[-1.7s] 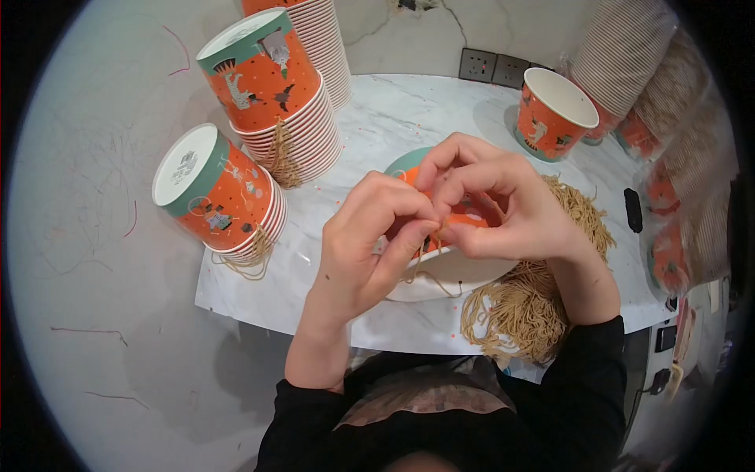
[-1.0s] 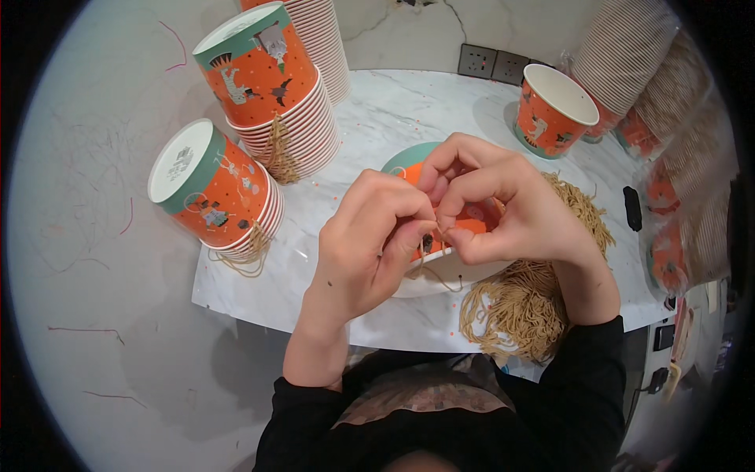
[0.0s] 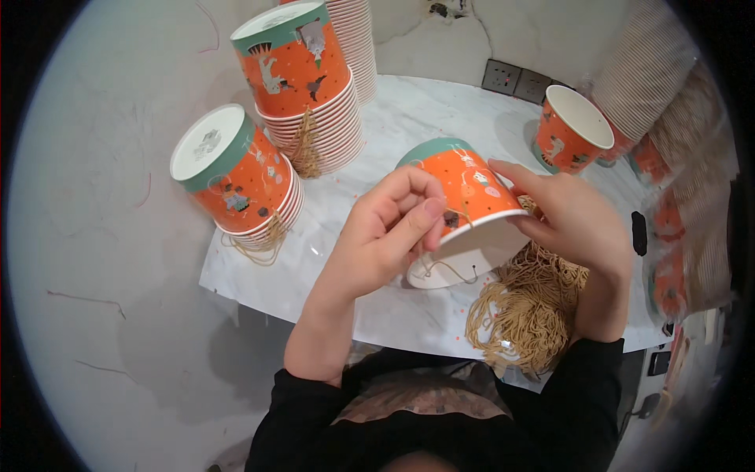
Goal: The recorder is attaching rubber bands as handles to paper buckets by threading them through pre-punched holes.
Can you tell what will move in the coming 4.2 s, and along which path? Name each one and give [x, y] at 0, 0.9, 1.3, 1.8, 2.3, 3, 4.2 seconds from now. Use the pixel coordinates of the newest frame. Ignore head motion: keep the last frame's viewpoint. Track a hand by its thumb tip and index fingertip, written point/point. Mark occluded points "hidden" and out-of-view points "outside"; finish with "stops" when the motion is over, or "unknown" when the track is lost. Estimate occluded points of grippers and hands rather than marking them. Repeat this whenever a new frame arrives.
orange paper bucket: [462, 210] [417, 156] [155, 247] [184, 142] [217, 157] [222, 169] [263, 171]
orange paper bucket: [571, 132] [571, 132] [571, 132] [571, 132] [571, 132] [564, 132] [444, 185]
tan elastic string: [434, 254] [488, 283] [266, 284] hidden hidden hidden hidden
left hand: [435, 207]/[439, 206] [340, 277]/[348, 161] [155, 322]/[133, 272] [179, 184]/[149, 160] [206, 198]/[181, 160] [214, 222]/[180, 179] [498, 309]/[534, 291]
right hand: [517, 216]/[500, 167] [533, 154]/[555, 77] [610, 144]/[666, 70] [605, 157]/[631, 86] [633, 132]/[636, 101] [568, 137]/[579, 113] [508, 218]/[499, 199]

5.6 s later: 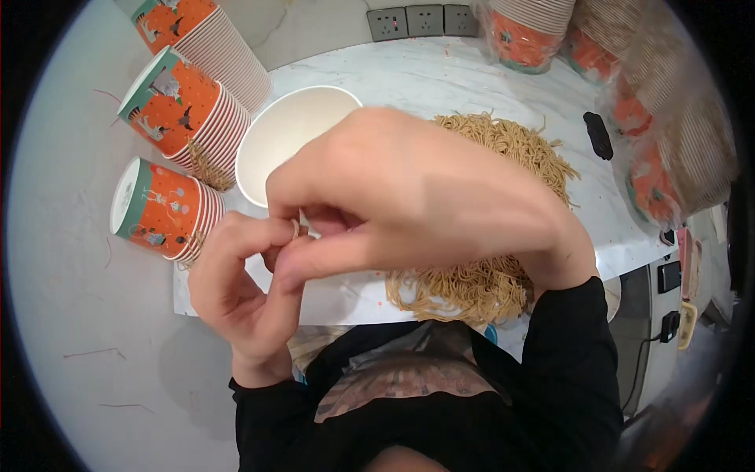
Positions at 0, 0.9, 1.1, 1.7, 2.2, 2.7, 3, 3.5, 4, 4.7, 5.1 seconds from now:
orange paper bucket: [297, 142] [297, 142] [297, 142] [297, 142] [297, 142] [297, 142] [262, 156] [280, 153] [265, 158] [261, 173] [267, 191]
tan elastic string: [296, 229] [322, 202] [336, 177] [320, 148] [314, 152] [322, 137] [338, 123] [317, 128] [301, 141] [302, 148] [302, 152]
left hand: [302, 247]/[284, 232] [295, 222]/[306, 206] [310, 218]/[319, 199] [325, 158]/[327, 136] [291, 150]/[304, 153] [294, 164]/[299, 162] [298, 211]/[305, 176] [296, 160]/[294, 125] [304, 174]/[299, 127] [288, 162]/[303, 148] [252, 164]/[254, 160]
right hand: [307, 264]/[335, 226] [353, 210]/[364, 206] [358, 135]/[363, 133] [305, 146]/[323, 149] [328, 155]/[339, 147] [323, 140]/[327, 143] [335, 132]/[337, 127] [328, 129]/[327, 119] [318, 142]/[322, 132] [328, 147]/[315, 138] [351, 137]/[348, 127]

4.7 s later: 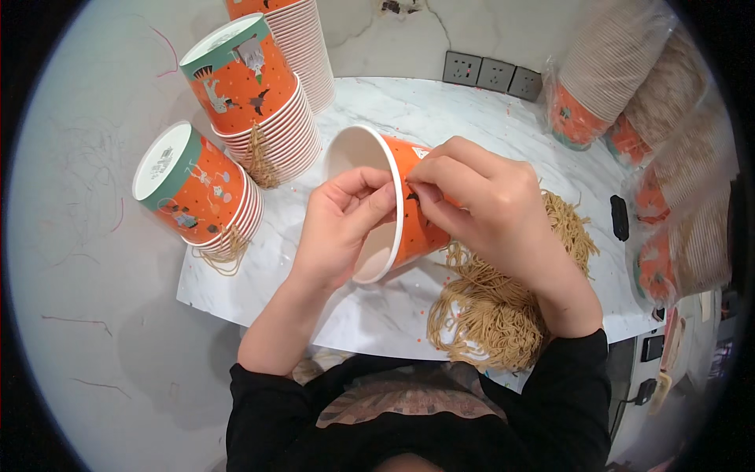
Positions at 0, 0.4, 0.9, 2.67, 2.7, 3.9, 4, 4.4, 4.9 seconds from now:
orange paper bucket: [395, 204] [398, 224] [428, 272] [464, 286] [463, 284] [461, 295] stops
tan elastic string: [406, 182] [409, 187] [424, 189] [387, 173] [386, 174] [393, 187] [391, 188] [388, 186] [383, 190]
left hand: [387, 191]/[403, 181] [355, 182]/[356, 179] [381, 198]/[380, 193] [362, 184]/[359, 139] [365, 186]/[361, 140] [379, 191]/[403, 150] [378, 195]/[398, 151] [383, 194]/[392, 157] [371, 190]/[380, 158]
right hand: [431, 188]/[428, 178] [456, 187]/[454, 177] [456, 162]/[453, 149] [438, 179]/[440, 180] [437, 179]/[438, 179] [423, 186]/[418, 184] stops

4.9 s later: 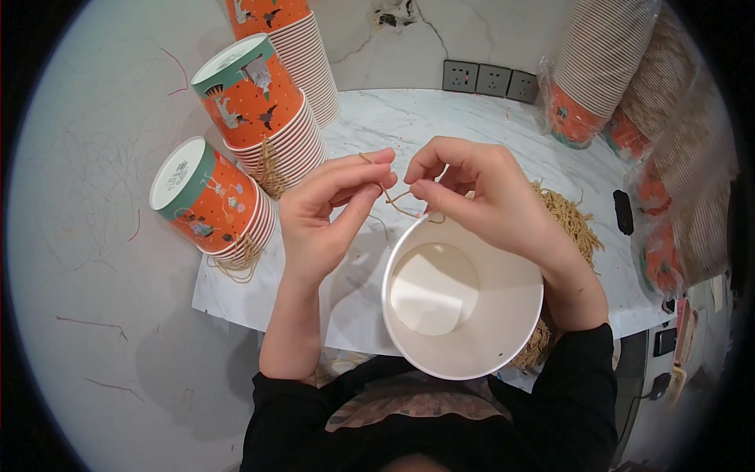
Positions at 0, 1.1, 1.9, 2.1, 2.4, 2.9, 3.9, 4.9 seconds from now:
orange paper bucket: [462, 291] [459, 295] [459, 300] [460, 299] [460, 298] [461, 304] [433, 300] [440, 293]
tan elastic string: [386, 194] [386, 196] [386, 196] [392, 194] [387, 200] [382, 201] [387, 221] [408, 212]
left hand: [375, 194]/[381, 164] [372, 192]/[381, 167] [376, 190]/[379, 154] [368, 188]/[380, 169] [368, 197]/[368, 183] [374, 197]/[368, 193] [380, 206]/[382, 200] [401, 198]/[402, 197]
right hand: [422, 190]/[420, 187] [419, 178]/[417, 173] [429, 188]/[416, 185] [432, 183]/[418, 185] [428, 178]/[417, 175] [412, 205]/[412, 199] [402, 232]/[401, 212] [417, 213]/[433, 207]

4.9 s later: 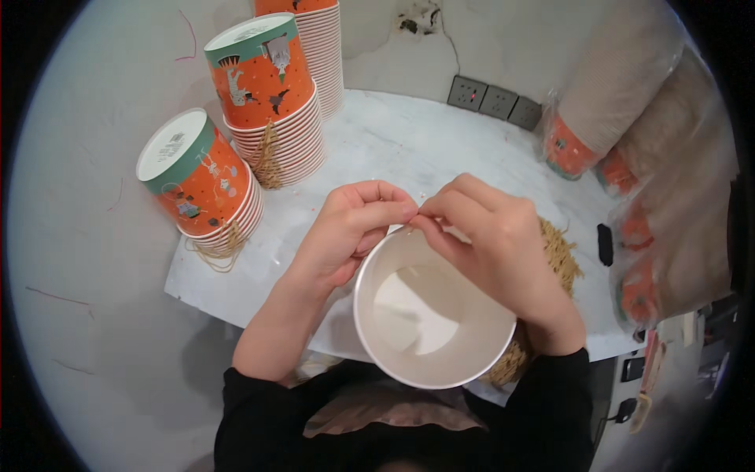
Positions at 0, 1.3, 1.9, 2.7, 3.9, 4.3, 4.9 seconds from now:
tan elastic string: [413, 221] [400, 195] [422, 199] stops
left hand: [407, 205]/[407, 205] [408, 198]/[408, 192] [419, 197]/[419, 184] [413, 194]/[409, 186] [418, 194]/[406, 184] [415, 207]/[414, 203] [407, 202]/[410, 201]
right hand: [424, 224]/[441, 220] [431, 197]/[430, 187] [433, 187]/[434, 183] [437, 197]/[433, 189] [433, 200]/[433, 192] [436, 193]/[435, 195] [434, 198]/[432, 195]

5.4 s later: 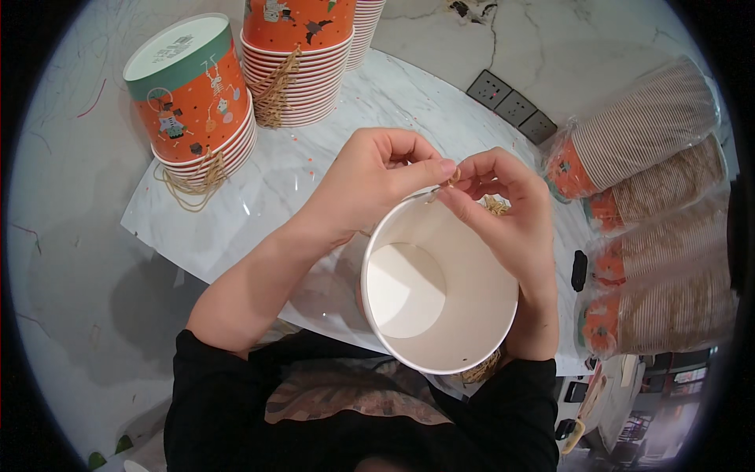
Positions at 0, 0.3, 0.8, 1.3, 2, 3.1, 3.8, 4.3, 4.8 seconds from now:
tan elastic string: [452, 178] [449, 179] [443, 177] [432, 184] [435, 179] stops
left hand: [447, 169]/[446, 177] [446, 169]/[446, 179] [446, 158]/[443, 159] [418, 187]/[416, 183] [419, 174]/[419, 175] [436, 158]/[437, 178] [430, 185]/[431, 172] [427, 160]/[428, 168] [427, 157]/[428, 157]

